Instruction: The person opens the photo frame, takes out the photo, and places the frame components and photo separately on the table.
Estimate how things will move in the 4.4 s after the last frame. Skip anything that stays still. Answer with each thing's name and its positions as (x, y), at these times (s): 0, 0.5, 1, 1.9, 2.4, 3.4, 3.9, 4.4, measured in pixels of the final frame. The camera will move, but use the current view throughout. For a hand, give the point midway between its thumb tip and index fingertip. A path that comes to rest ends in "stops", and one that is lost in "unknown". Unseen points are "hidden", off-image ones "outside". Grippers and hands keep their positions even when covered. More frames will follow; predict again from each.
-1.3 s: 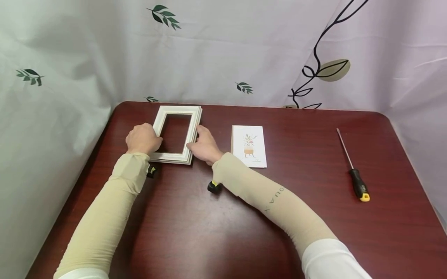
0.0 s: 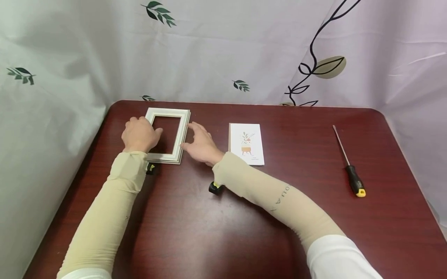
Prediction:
clear plastic sheet: (247, 143) (247, 143) (247, 143) (247, 144) (251, 145) (273, 146) (286, 145) (297, 144)
left hand: (146, 127) (186, 118) (223, 136) (234, 149) (235, 149) unknown
right hand: (180, 133) (207, 129) (236, 137) (240, 151) (247, 151) (269, 152) (283, 152) (294, 152)

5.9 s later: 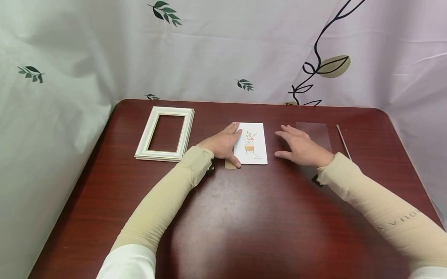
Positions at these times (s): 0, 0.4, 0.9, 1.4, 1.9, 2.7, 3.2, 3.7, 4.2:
photo of a potted plant: (251, 143) (251, 143) (250, 143) (251, 143) (259, 142) (269, 142) (273, 141) stops
brown cardboard backing board: (230, 164) (230, 164) (230, 164) (230, 164) (239, 145) (237, 143) (234, 141) stops
right hand: (275, 143) (252, 143) (242, 146) (245, 146) (253, 145) (263, 145) (266, 146) stops

